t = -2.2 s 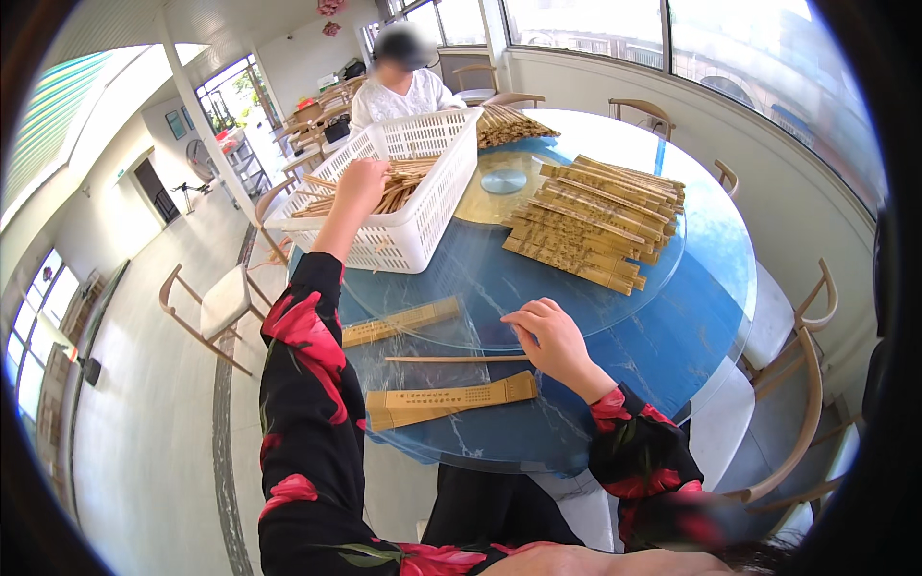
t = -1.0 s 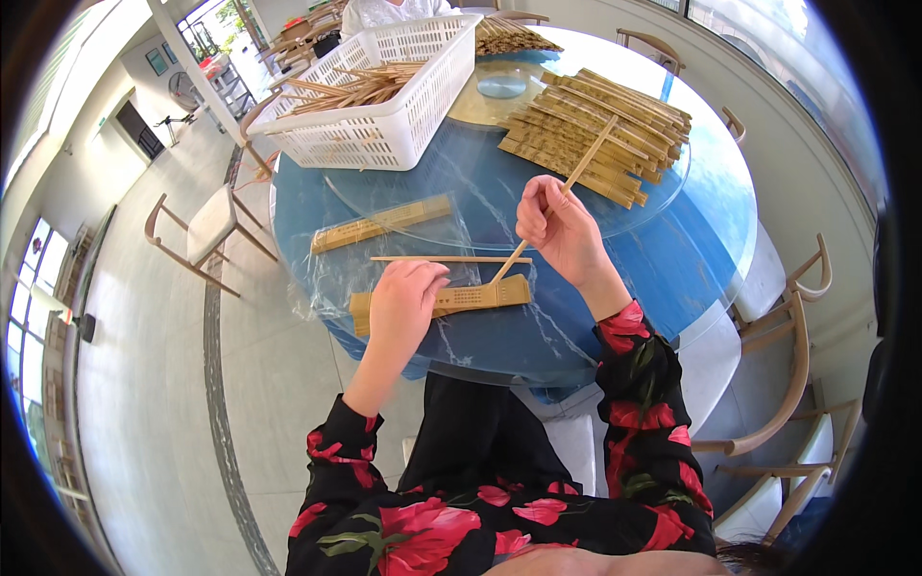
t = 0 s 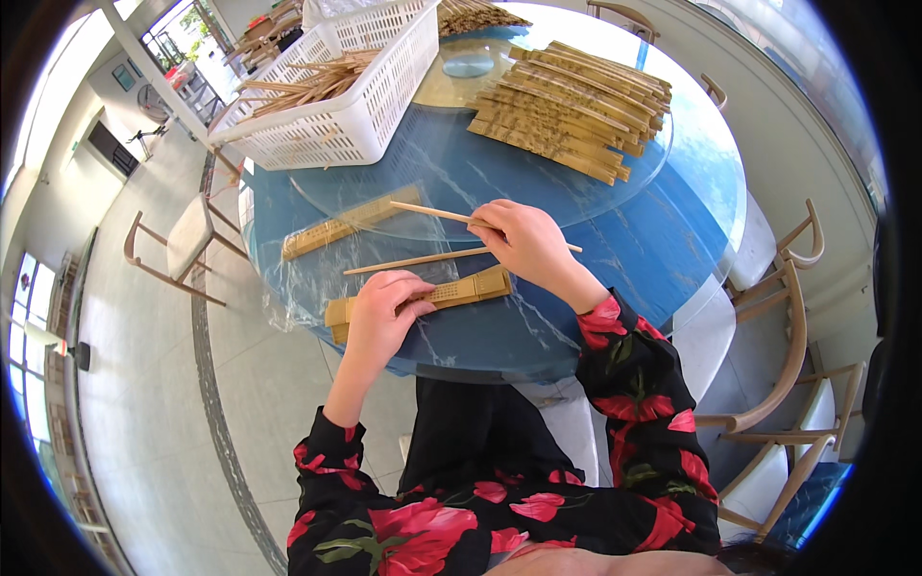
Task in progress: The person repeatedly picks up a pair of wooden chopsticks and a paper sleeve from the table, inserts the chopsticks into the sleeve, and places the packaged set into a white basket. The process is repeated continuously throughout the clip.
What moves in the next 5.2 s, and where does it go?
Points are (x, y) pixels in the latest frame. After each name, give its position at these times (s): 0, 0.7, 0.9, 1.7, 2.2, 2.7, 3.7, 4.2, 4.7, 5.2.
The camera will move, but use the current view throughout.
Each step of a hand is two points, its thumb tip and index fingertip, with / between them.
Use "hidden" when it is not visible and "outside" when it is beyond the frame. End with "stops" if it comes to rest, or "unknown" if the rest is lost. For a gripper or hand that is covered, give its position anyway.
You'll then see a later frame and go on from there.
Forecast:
wooden chopstick: (487, 225) (496, 211) (500, 220) (489, 241) (479, 243) (495, 220) (499, 225) (496, 226) (502, 234) (493, 233)
printed brown paper sleeve: (428, 297) (400, 250) (390, 248) (420, 260) (409, 269) (406, 249) (406, 252) (408, 244) (407, 263) (403, 270)
left hand: (425, 304)/(423, 287) (361, 249)/(352, 245) (356, 248)/(346, 246) (449, 262)/(445, 263) (450, 267)/(449, 266) (483, 265)/(480, 238) (482, 256)/(483, 236) (470, 254)/(477, 230) (479, 265)/(478, 238) (475, 264)/(474, 237)
right hand: (474, 227)/(476, 224) (479, 220)/(482, 234) (479, 217)/(473, 240) (474, 264)/(475, 269) (473, 264)/(476, 260) (496, 236)/(496, 235) (491, 245)/(497, 246) (479, 243)/(486, 251) stops

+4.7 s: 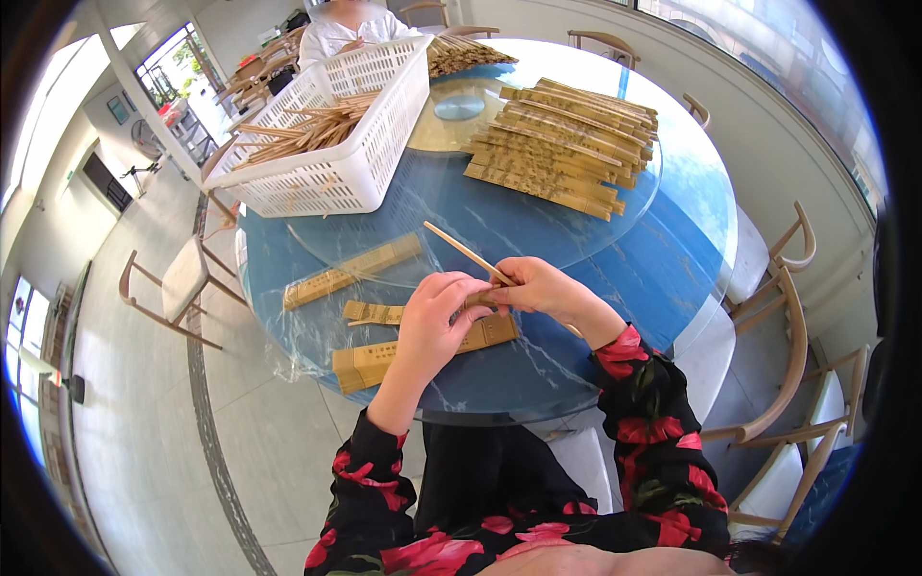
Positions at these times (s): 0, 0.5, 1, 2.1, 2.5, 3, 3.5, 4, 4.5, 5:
wooden chopstick: (504, 278) (495, 277) (496, 277) (553, 276) (545, 278) (524, 292) (445, 279) (398, 285) (401, 285) (408, 294)
wooden chopstick: (420, 310) (420, 310) (420, 310) (420, 310) (420, 310) (420, 310) (420, 310) (435, 303) (437, 300) (482, 224)
printed brown paper sleeve: (412, 312) (409, 320) (410, 317) (401, 308) (397, 309) (387, 291) (356, 299) (349, 313) (351, 309) (367, 306)
left hand: (483, 310)/(481, 283) (478, 309)/(477, 283) (479, 310)/(476, 285) (463, 298)/(454, 275) (454, 287)/(449, 275) (460, 286)/(457, 286) (420, 273)/(418, 274) (402, 267)/(401, 270) (401, 270)/(400, 273) (424, 276)/(423, 277)
right hand: (483, 294)/(491, 298) (481, 289)/(488, 300) (480, 289)/(488, 300) (540, 279)/(530, 280) (524, 284)/(521, 284) (487, 298)/(492, 283) (520, 259)/(521, 258) (477, 307)/(480, 298) (475, 295)/(466, 284) (490, 265)/(478, 276)

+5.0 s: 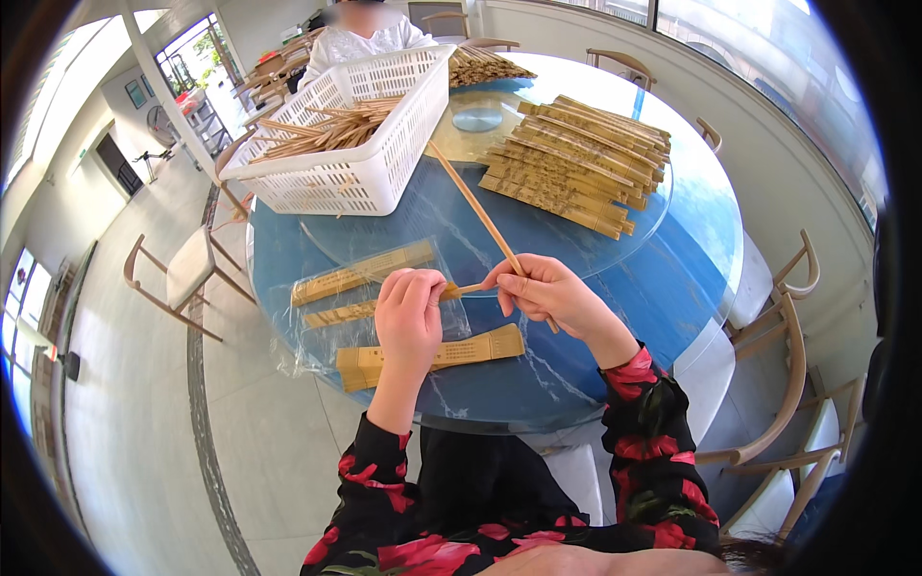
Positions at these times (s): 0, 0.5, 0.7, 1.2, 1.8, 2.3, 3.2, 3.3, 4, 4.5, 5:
wooden chopstick: (494, 235) (460, 270) (472, 264) (474, 260) (525, 281) (479, 299) (463, 299) (440, 306) hidden hidden hidden
printed brown paper sleeve: (376, 307) (401, 301) (396, 304) (391, 310) (379, 314) (385, 308) (392, 301) (395, 304) (392, 271) (394, 281) (401, 294)
left hand: (434, 281)/(433, 283) (463, 293)/(461, 292) (462, 292)/(459, 294) (453, 290)/(451, 289) (437, 283)/(435, 284) (458, 294)/(457, 294) (446, 291)/(446, 292) (459, 297)/(459, 298) (351, 260)/(387, 241) (362, 270)/(391, 266) (373, 277)/(387, 272)
right hand: (500, 275)/(488, 285) (474, 303)/(471, 295) (480, 302)/(469, 297) (505, 279)/(495, 264) (573, 278)/(556, 272) (526, 294)/(527, 288) (517, 294)/(497, 292) (494, 305)/(484, 300) (471, 320)/(470, 349) (472, 352)/(473, 356) (471, 329)/(467, 332)

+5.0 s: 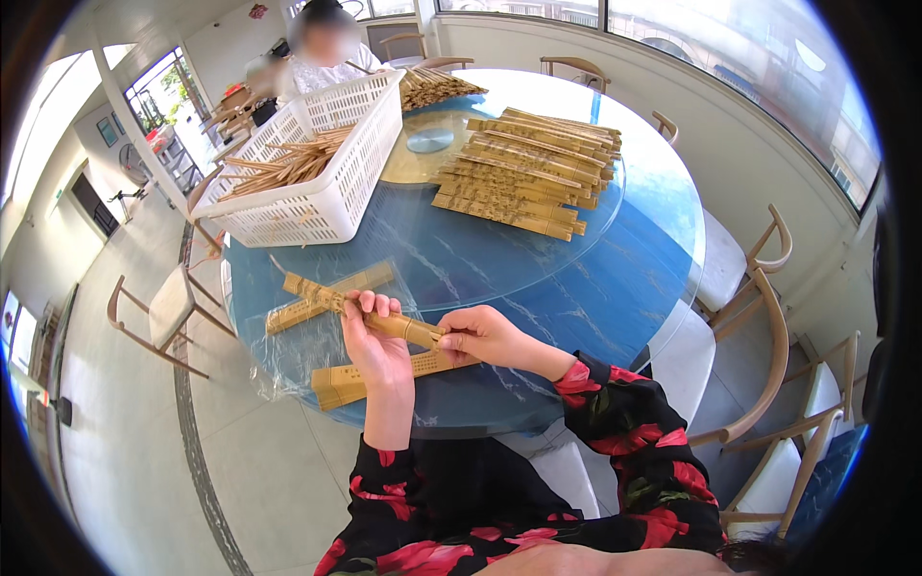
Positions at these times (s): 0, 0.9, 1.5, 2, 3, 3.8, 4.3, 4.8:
printed brown paper sleeve: (366, 314) (517, 197) hidden hidden hidden hidden hidden hidden
wooden chopstick: hidden hidden hidden hidden hidden (364, 275) (442, 323) (442, 322)
wooden chopstick: hidden hidden hidden hidden hidden (351, 260) (444, 320) (453, 319)
left hand: (339, 300)/(352, 294) (433, 312)/(436, 302) (404, 289)/(402, 283) (332, 144)/(328, 143) (326, 153)/(314, 162) (270, 326)/(265, 350) (352, 350)/(344, 343) (409, 378)/(407, 360)
right hand: (434, 341)/(432, 345) (568, 197)/(584, 182) (460, 241)/(447, 232) (449, 285)/(431, 277) (439, 305)/(424, 299) (411, 318)/(388, 287) (435, 333)/(427, 322) (441, 330)/(437, 322)

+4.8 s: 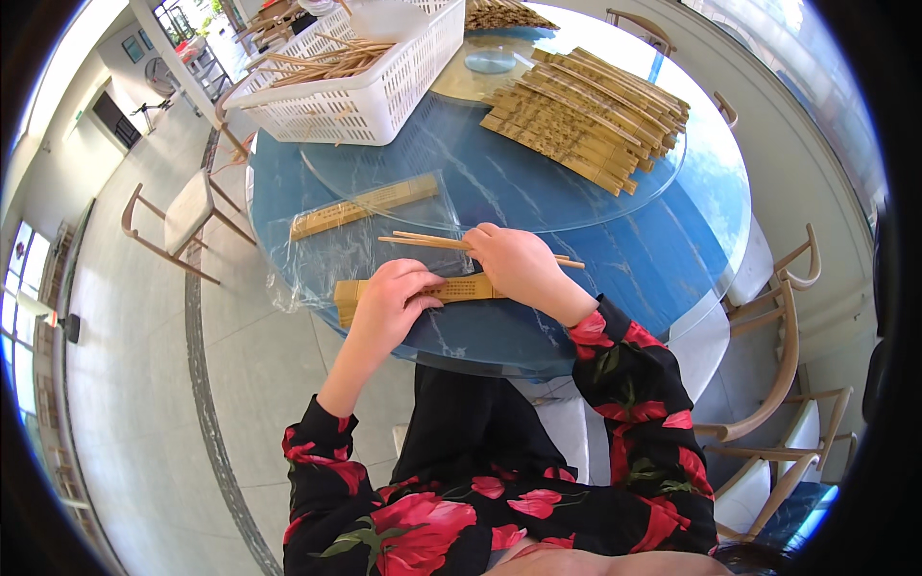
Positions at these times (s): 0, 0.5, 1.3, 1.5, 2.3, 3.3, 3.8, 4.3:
printed brown paper sleeve: (429, 291) (408, 264) (403, 230) (426, 238) (423, 268) (425, 246) (418, 269) (418, 271)
wooden chopstick: (477, 249) (478, 242) (488, 222) (481, 227) (481, 232) stops
wooden chopstick: (488, 248) (493, 241) (503, 224) (498, 229) (501, 235) stops
left hand: (434, 303)/(435, 283) (378, 269)/(381, 262) (363, 235)/(359, 236) (433, 248)/(431, 248) (465, 266)/(465, 271) (478, 270)/(484, 236) (485, 278)/(487, 248) (482, 277)/(481, 252)
right hand: (474, 258)/(472, 248) (475, 248)/(477, 241) (486, 248)/(493, 252) (485, 253)/(486, 261) (490, 262)/(493, 268) (493, 254)/(496, 249) (491, 263)/(497, 258) (488, 261)/(495, 257)

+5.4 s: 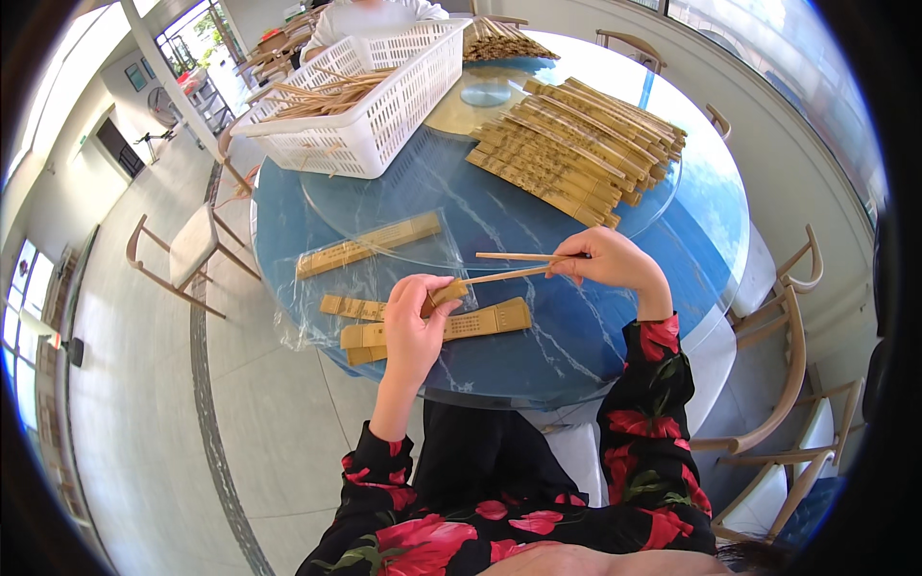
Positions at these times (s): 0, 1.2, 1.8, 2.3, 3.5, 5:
printed brown paper sleeve: (393, 308) (395, 307) (384, 282) (380, 293) (404, 294) (392, 298)
wooden chopstick: (536, 269) (524, 292) (502, 261) (506, 244) hidden hidden
wooden chopstick: (555, 258) (531, 278) (557, 235) (579, 216) (508, 273) (555, 240)
left hand: (452, 301)/(444, 284) (473, 299)/(479, 287) (423, 282)/(428, 268) (422, 284)/(426, 261) (446, 286)/(460, 251) (438, 284)/(430, 251)
right hand: (556, 266)/(550, 272) (520, 289)/(527, 291) (541, 238)/(541, 242) (579, 210)/(545, 221) (485, 280)/(477, 280) (552, 244)/(538, 238)

